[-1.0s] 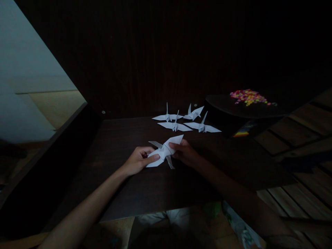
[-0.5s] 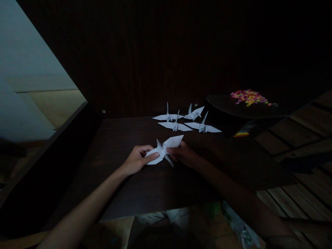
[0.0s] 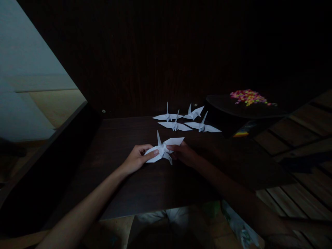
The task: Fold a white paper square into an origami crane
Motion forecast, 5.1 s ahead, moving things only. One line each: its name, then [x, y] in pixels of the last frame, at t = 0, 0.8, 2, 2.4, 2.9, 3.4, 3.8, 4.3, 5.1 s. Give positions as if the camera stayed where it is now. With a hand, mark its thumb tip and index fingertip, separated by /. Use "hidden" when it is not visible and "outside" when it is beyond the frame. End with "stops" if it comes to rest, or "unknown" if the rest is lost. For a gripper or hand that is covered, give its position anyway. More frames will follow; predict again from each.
white origami crane: [162, 151] [159, 142] [144, 125] [144, 125] [145, 126] [146, 125] stops
left hand: [159, 152]/[157, 157] [148, 143]/[147, 142] [135, 124]/[135, 123] [135, 123]/[136, 124] [142, 131]/[137, 119] [144, 129]/[140, 118] [147, 128]/[144, 118] [136, 122]/[134, 116] [154, 163]/[156, 148]
right hand: [166, 147]/[168, 146] [169, 138]/[172, 143] [168, 143]/[167, 143] [169, 144]/[168, 144] [171, 146]/[170, 146] [170, 147]/[169, 147] [170, 147]/[169, 146] [176, 144]/[175, 145] [172, 161]/[167, 147]

